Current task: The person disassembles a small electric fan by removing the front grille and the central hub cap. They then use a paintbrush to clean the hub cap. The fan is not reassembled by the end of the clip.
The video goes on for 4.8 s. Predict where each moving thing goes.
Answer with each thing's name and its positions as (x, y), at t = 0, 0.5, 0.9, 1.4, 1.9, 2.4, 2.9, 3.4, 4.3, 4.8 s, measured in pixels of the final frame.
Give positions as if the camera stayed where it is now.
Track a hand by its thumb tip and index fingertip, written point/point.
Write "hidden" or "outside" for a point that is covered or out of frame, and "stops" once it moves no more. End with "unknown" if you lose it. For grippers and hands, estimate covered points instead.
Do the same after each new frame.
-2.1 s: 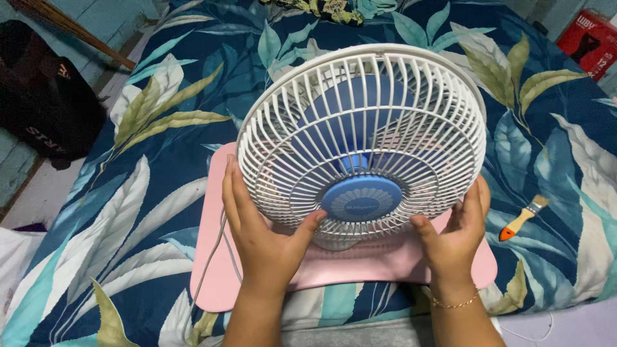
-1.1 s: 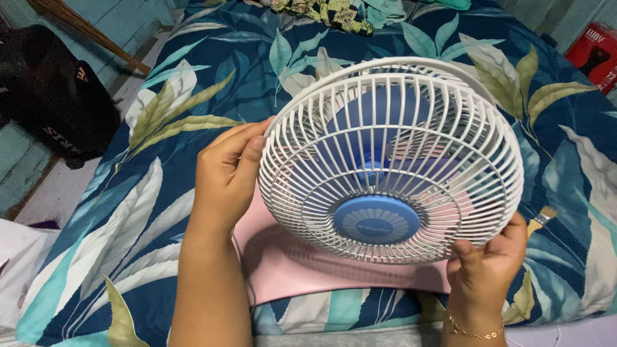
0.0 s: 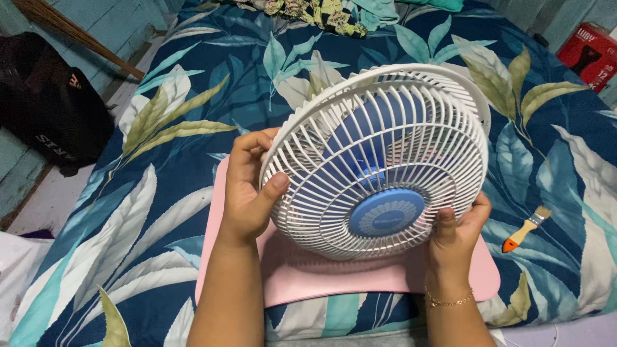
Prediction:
white electric fan with blue blades: (368, 156) (367, 156) (368, 164) (366, 159) (365, 158) (373, 146) (378, 144) (378, 146) (377, 151) (373, 166)
white round front fan grille: (376, 169) (367, 165) (364, 173) (366, 174) (366, 174) (376, 165) (379, 160) (383, 162) (383, 163) (377, 172)
round blue hub cap: (387, 213) (380, 209) (381, 212) (378, 213) (375, 214) (401, 207) (404, 201) (413, 203) (427, 198) (391, 207)
left hand: (285, 179)/(273, 144) (265, 176)/(287, 138) (263, 178)/(295, 150) (267, 177)/(295, 150) (261, 168)/(289, 148) (259, 170)/(289, 145) (271, 184)/(299, 143) (269, 163)/(299, 137) (265, 168)/(288, 148) (277, 158)/(305, 129)
right hand: (449, 214)/(465, 187) (389, 160)/(448, 105) (290, 146)/(337, 110) (286, 153)/(326, 118) (283, 149)/(323, 116) (252, 211)/(279, 120) (267, 200)/(299, 118) (263, 193)/(297, 135) (274, 171)/(304, 117) (317, 143)/(332, 114)

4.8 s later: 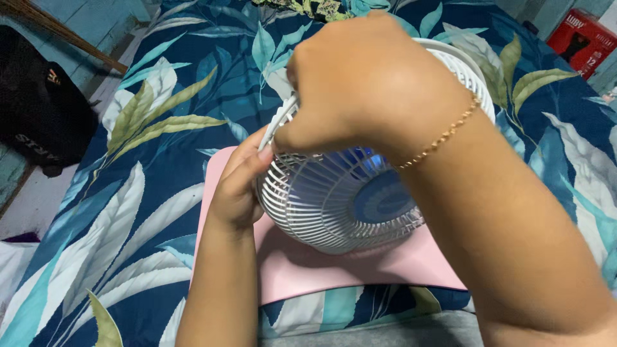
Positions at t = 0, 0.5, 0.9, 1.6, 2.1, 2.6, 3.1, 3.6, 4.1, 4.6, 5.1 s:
white electric fan with blue blades: (364, 156) (364, 163) (373, 137) (366, 142) (364, 144) (364, 140) (360, 141) (357, 143) (332, 141) (284, 137) (281, 134)
white round front fan grille: (368, 162) (368, 167) (376, 150) (380, 163) (379, 163) (390, 169) (404, 172) (437, 181) (424, 191) (421, 181) (390, 194)
round blue hub cap: (384, 198) (377, 202) (412, 185) (385, 215) (384, 214) (389, 225) (401, 231) (424, 228) (447, 226) (440, 213) (413, 218)
left hand: (266, 150)/(294, 120) (267, 150)/(289, 121) (251, 147)/(281, 122) (255, 216)/(271, 169) (272, 217)/(272, 184) (272, 219)/(271, 182) (277, 223)/(269, 186) (355, 203)/(341, 177) (342, 194)/(322, 171) (314, 195)/(291, 173) (327, 291)/(319, 228)
right hand: (306, 134)/(321, 104) (291, 139)/(296, 100) (269, 213)/(283, 139) (355, 247)/(464, 218) (437, 227)/(458, 187) (467, 236)/(461, 190) (485, 232)/(468, 199) (468, 211)/(438, 176) (472, 209)/(432, 169) (474, 211)/(442, 180) (451, 211)/(421, 178)

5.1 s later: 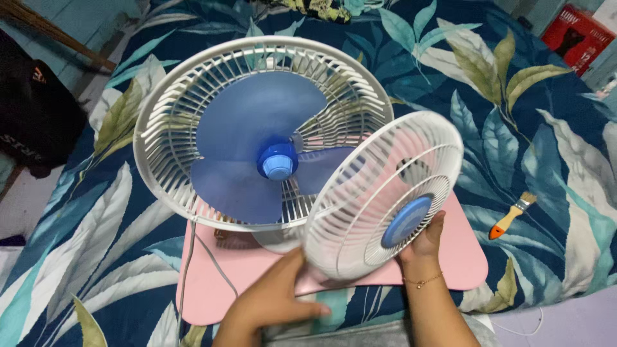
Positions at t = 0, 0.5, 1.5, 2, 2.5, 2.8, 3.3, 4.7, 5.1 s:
white round front fan grille: (384, 197) (392, 195) (415, 201) (411, 199) (413, 205) (406, 215) (391, 224) (418, 204) (404, 199)
round blue hub cap: (407, 221) (386, 198) (406, 202) (403, 202) (406, 206) (398, 213) (388, 223) (412, 206) hidden
left hand: (321, 296)/(313, 232) (367, 287)/(384, 260) (379, 284)/(414, 261) (386, 286)/(410, 261) (385, 291)/(418, 266) (390, 257)/(394, 220) (388, 239)/(385, 210) (386, 258)/(393, 210) (394, 269)/(406, 245)

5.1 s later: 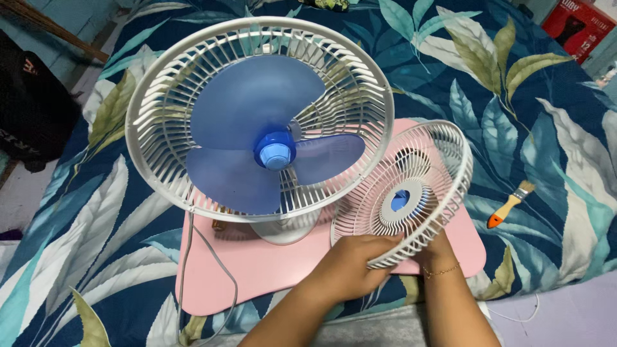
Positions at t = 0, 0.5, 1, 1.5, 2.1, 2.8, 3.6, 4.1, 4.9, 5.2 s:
white round front fan grille: (403, 197) (399, 205) (395, 213) (388, 221) (388, 213) (388, 220) (390, 220) (392, 220) (395, 222) (391, 224)
left hand: (392, 267)/(404, 242) (388, 248)/(394, 218) (403, 246)/(390, 198) (384, 236)/(384, 202) (381, 227)/(382, 203) (384, 233)/(382, 208) (380, 277)/(390, 219) (387, 234)/(383, 194) (391, 232)/(391, 210) (385, 229)/(386, 225)

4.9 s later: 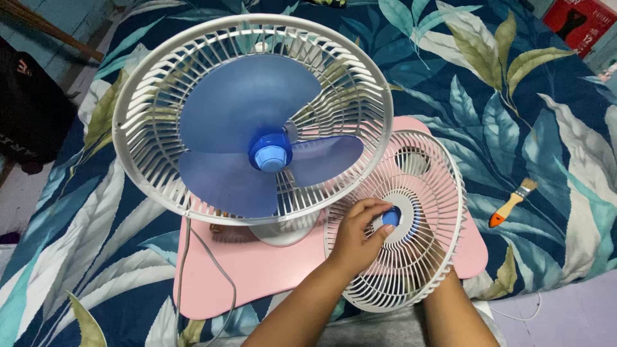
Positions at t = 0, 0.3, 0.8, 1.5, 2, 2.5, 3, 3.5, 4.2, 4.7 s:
white round front fan grille: (395, 220) (390, 222) (402, 199) (396, 186) (392, 195) (392, 192) (392, 191) (392, 189) (393, 180) (396, 163)
round blue hub cap: (391, 217) (388, 216) (402, 201) (436, 190) (501, 196) (486, 187) (411, 200) (396, 211) (397, 206) (404, 187)
left hand: (391, 230)/(391, 208) (385, 227)/(386, 223) (391, 271)/(400, 199) (374, 246)/(387, 231) (394, 264)/(418, 250) (400, 253)/(419, 240) (383, 256)/(377, 222) (369, 247)/(358, 221) (358, 246)/(350, 216) (300, 242)/(287, 232)

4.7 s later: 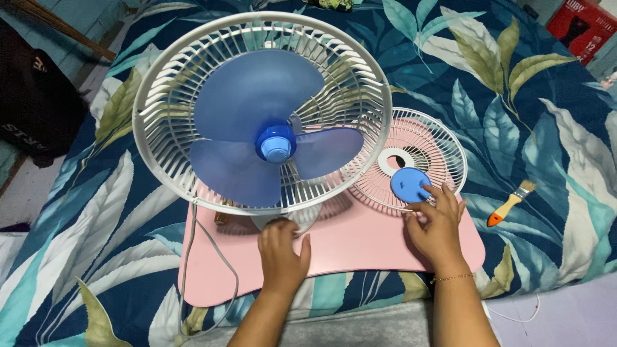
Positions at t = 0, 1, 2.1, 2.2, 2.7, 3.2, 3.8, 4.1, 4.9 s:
white electric fan with blue blades: (270, 125) (283, 119) (300, 137) (298, 137) (271, 135) stops
round blue hub cap: (411, 185) (408, 186) (405, 195) (404, 196) (406, 197) (408, 197) (376, 223) (337, 229) (341, 226)
left hand: (307, 238)/(295, 227) (303, 216)/(269, 197) (306, 210)/(290, 190) (304, 203)/(299, 190) (301, 205)/(286, 190) (302, 206)/(286, 191) (305, 206)/(288, 189) (280, 229)/(267, 220) (332, 259)/(324, 226)
right hand: (405, 218)/(407, 211) (387, 217)/(411, 201) (385, 227)/(408, 222) (385, 228)/(408, 224) (392, 229)/(407, 219) (405, 210)/(422, 180) (384, 216)/(387, 201) (338, 229)/(341, 215) (504, 219)/(498, 200)

